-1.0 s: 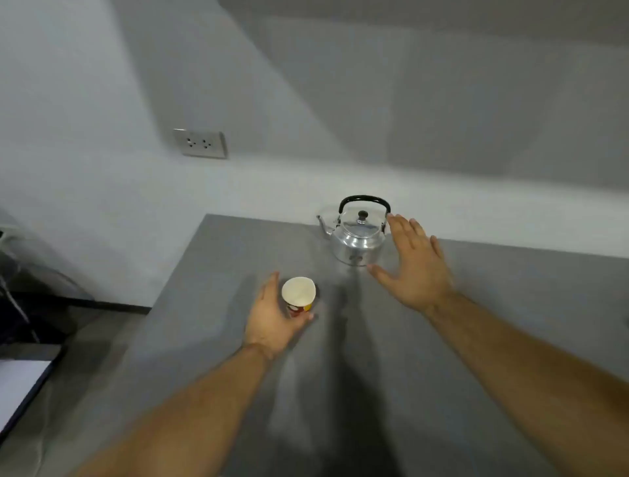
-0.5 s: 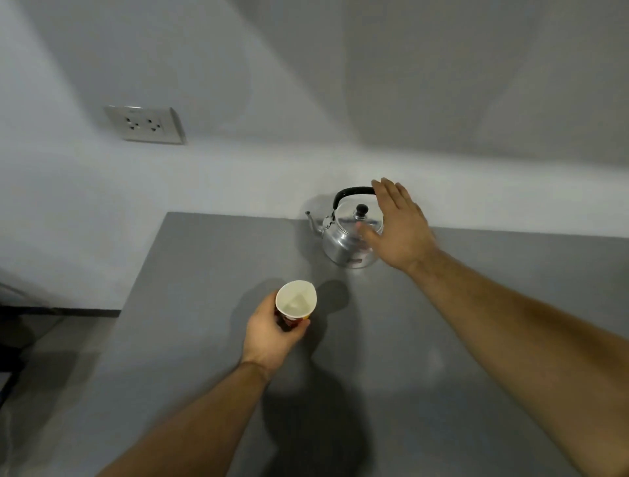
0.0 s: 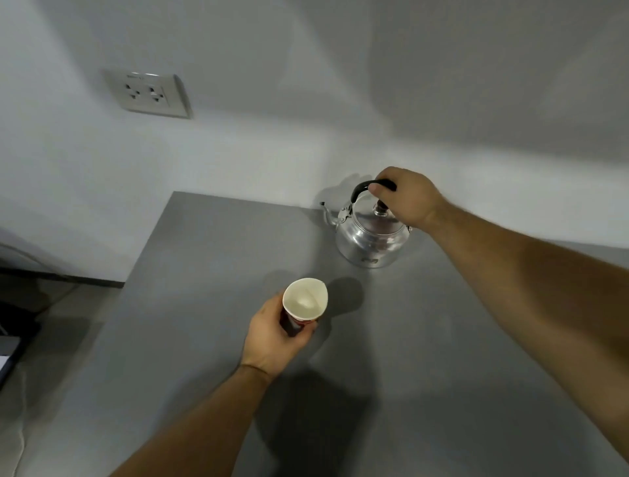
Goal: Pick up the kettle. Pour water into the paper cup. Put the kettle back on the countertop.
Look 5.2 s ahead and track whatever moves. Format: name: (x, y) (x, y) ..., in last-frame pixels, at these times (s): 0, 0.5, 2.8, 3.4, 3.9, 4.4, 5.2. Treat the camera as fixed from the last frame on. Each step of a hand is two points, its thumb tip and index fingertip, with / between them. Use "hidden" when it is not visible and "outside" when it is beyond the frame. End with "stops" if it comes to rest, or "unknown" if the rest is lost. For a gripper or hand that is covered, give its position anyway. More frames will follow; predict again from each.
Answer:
silver metal kettle with black handle: (371, 233) (392, 244) (408, 276) (410, 274) (407, 282) (400, 305) (382, 248)
right hand: (373, 184)/(375, 189) (392, 194)/(382, 190) (325, 252)/(344, 267) (328, 250)/(351, 264) (329, 253)/(353, 268) (367, 257)/(364, 262) (385, 193)/(379, 198)

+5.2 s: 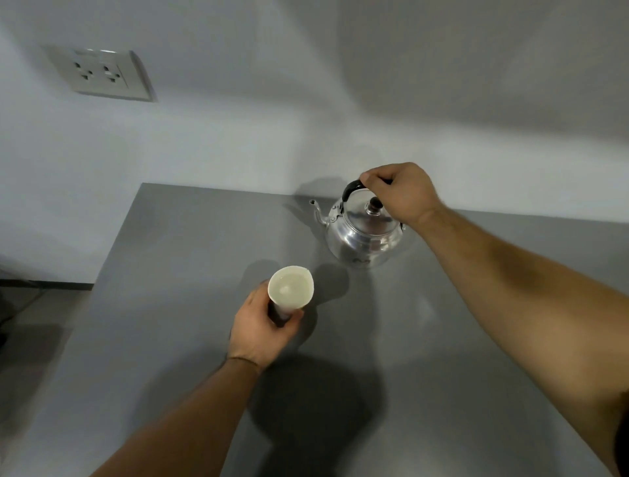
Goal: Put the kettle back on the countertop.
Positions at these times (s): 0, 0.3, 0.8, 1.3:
silver metal kettle with black handle: (364, 230) (360, 219) stops
right hand: (365, 174)/(358, 180) (359, 162)/(354, 166) (359, 158)/(354, 163) (377, 162)/(385, 145)

